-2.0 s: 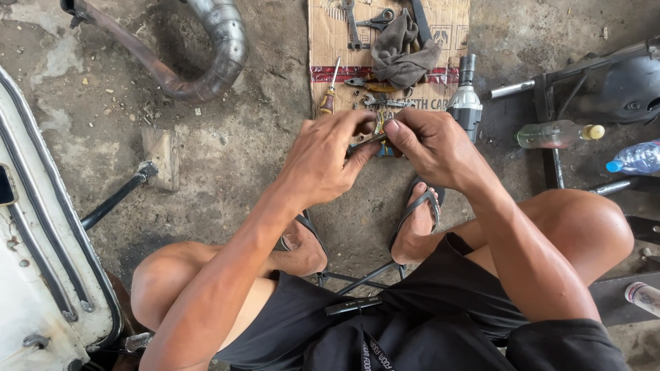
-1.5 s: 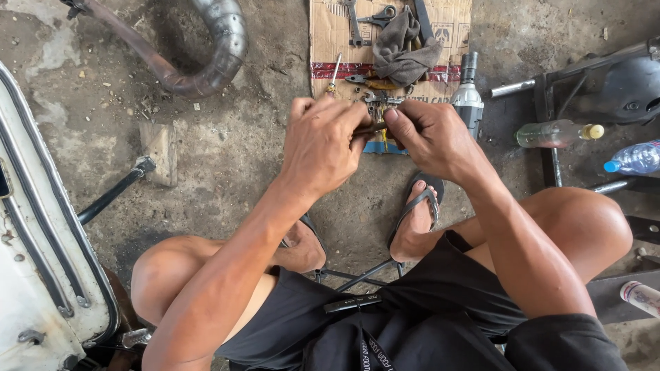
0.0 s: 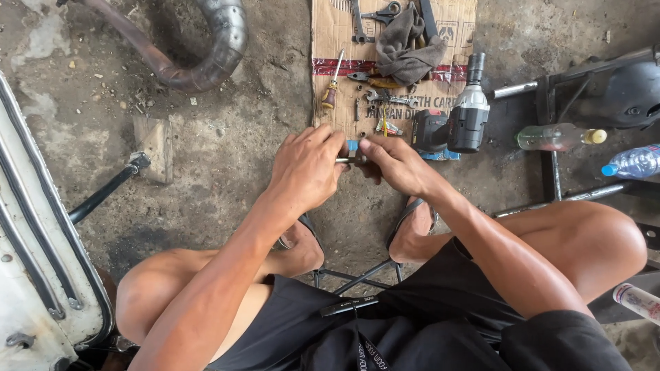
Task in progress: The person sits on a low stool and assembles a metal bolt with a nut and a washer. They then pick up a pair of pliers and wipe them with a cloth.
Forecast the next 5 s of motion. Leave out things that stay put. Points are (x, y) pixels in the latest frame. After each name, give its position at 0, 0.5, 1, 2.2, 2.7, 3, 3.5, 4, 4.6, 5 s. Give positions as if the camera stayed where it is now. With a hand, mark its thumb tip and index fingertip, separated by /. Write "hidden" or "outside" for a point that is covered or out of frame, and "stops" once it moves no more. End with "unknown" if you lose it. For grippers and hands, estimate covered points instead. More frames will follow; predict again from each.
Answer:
threaded metal bolt with fitted nut: (346, 160) (333, 167) (330, 164) (322, 164) (361, 189) (366, 189) (362, 192) (365, 195) (371, 200) (371, 199)
small metal hex nut: hidden hidden hidden (378, 149) (396, 181) (398, 187) (391, 187) (391, 190) (393, 193) (394, 196)
left hand: (340, 165)/(341, 148) (326, 174)/(328, 157) (315, 170)/(317, 160) (321, 177)/(322, 158) (357, 197)/(361, 186) (362, 197)/(366, 188) (354, 202)/(357, 193) (356, 203)/(361, 196) (363, 205)/(365, 202) (361, 206)/(363, 201)
right hand: (359, 141)/(359, 170) (346, 157)/(344, 190) (345, 183)/(340, 209) (384, 154)/(380, 140) (403, 191)/(397, 174) (402, 198)/(399, 179) (391, 195)/(386, 181) (397, 192)/(393, 193) (402, 187)/(415, 211) (399, 202)/(391, 194)

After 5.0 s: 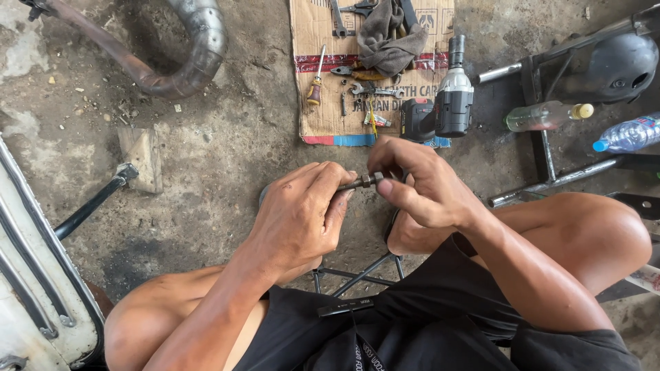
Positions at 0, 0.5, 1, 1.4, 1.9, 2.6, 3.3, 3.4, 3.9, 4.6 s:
threaded metal bolt with fitted nut: (355, 184) (354, 184) (359, 184) (357, 187) (339, 190) (344, 183) (333, 182) stops
small metal hex nut: (377, 178) (376, 178) hidden hidden hidden hidden (353, 181) stops
left hand: (346, 192)/(347, 187) (345, 192)/(346, 187) (346, 190)/(350, 187) (347, 187)/(348, 195) (338, 190)/(339, 194) (339, 183)/(340, 187) (329, 181)/(331, 189) (327, 179)/(330, 190) (323, 179)/(323, 188) (326, 179)/(329, 184)
right hand: (381, 183)/(375, 178) (380, 182)/(379, 181) (385, 169)/(388, 190) (377, 177)/(366, 187) (363, 190)/(354, 188) (365, 172)/(367, 194) (349, 187)/(347, 180) (345, 187)/(350, 174) (353, 178)/(344, 181) (355, 179)/(348, 179)

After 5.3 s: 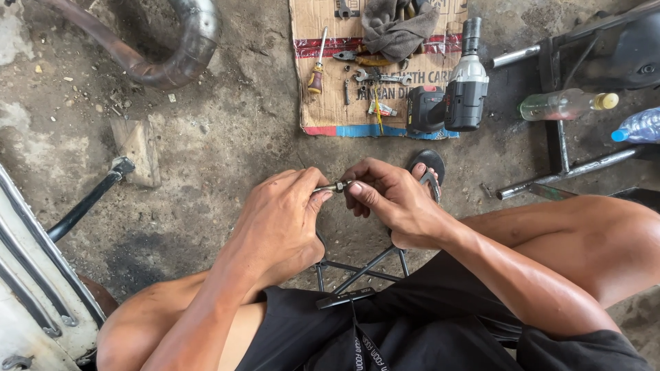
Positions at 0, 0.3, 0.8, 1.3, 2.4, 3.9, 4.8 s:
threaded metal bolt with fitted nut: (329, 188) (327, 188) (322, 181) (303, 163) (289, 156) (296, 151) (309, 153)
small metal hex nut: (351, 184) (348, 183) (348, 177) hidden (351, 117) hidden hidden
left hand: (324, 190)/(324, 195) (321, 189)/(322, 196) (317, 183)/(317, 190) (300, 173)/(297, 168) (286, 163)/(284, 159) (311, 154)/(302, 139) (325, 161)/(316, 137)
right hand: (352, 185)/(343, 187) (354, 189)/(346, 174) (350, 188)/(345, 171) (353, 112)/(359, 108) (356, 128)/(355, 106) (359, 112)/(361, 102) (373, 99)/(375, 87)

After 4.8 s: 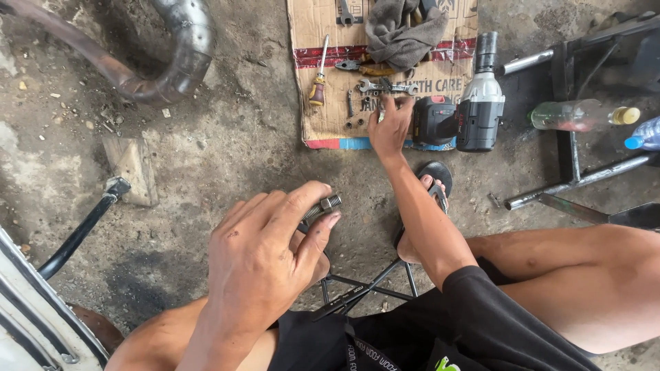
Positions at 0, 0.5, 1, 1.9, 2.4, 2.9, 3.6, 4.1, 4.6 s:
threaded metal bolt with fitted nut: (320, 208) (310, 204) (304, 207) (301, 199) (319, 209) (317, 232) (281, 220) (271, 203) (297, 203)
small metal hex nut: hidden hidden hidden (362, 119) (355, 186) (350, 221) (309, 215) hidden hidden
crumpled gray cloth: (403, 35) (401, 7) (403, 8) (409, 8) stops
left hand: (338, 216)/(327, 190) (327, 212)/(318, 184) (323, 213)/(310, 185) (314, 204)/(305, 185) (326, 218)/(317, 204) (318, 237)/(311, 231) (285, 227)/(276, 226) (273, 213)/(266, 207) (311, 210)/(301, 196)
right hand: (377, 108)/(380, 96) outside unknown

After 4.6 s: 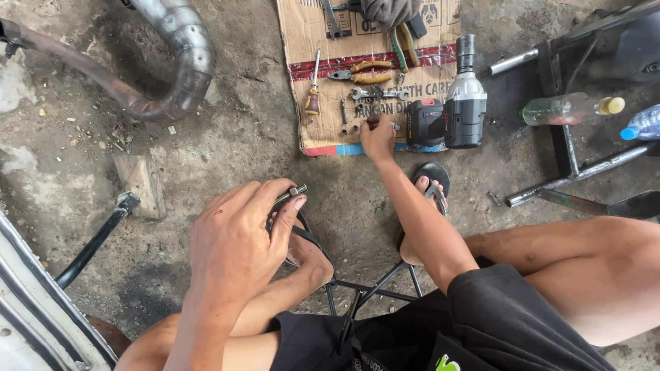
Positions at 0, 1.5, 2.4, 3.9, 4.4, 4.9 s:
left hand: (301, 201)/(291, 189) (311, 197)/(300, 180) (301, 195)/(292, 174) (307, 202)/(286, 179) stops
right hand: (363, 121)/(367, 121) (368, 126)/(365, 119) (360, 127)/(358, 118) (381, 113)/(380, 108) (379, 105)/(370, 95) (371, 113)/(371, 98)

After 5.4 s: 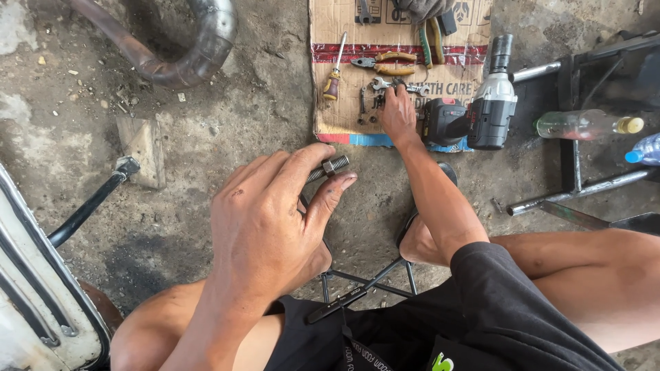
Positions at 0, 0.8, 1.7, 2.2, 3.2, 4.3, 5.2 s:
threaded metal bolt with fitted nut: (326, 168) (324, 170) (323, 172) (327, 177) (325, 177) (324, 163) (360, 177)
left hand: (351, 175)/(331, 157) (348, 176)/(330, 160) (345, 177)/(325, 161) (351, 182)/(330, 165) (348, 181)/(330, 168) (339, 173)/(329, 153) (362, 191)/(357, 170)
right hand: (384, 109)/(388, 97) (376, 100)/(379, 89) (372, 86)/(373, 83) (377, 111)/(379, 114) (355, 121)/(364, 122) (363, 114)/(365, 120) (365, 142)/(362, 151)

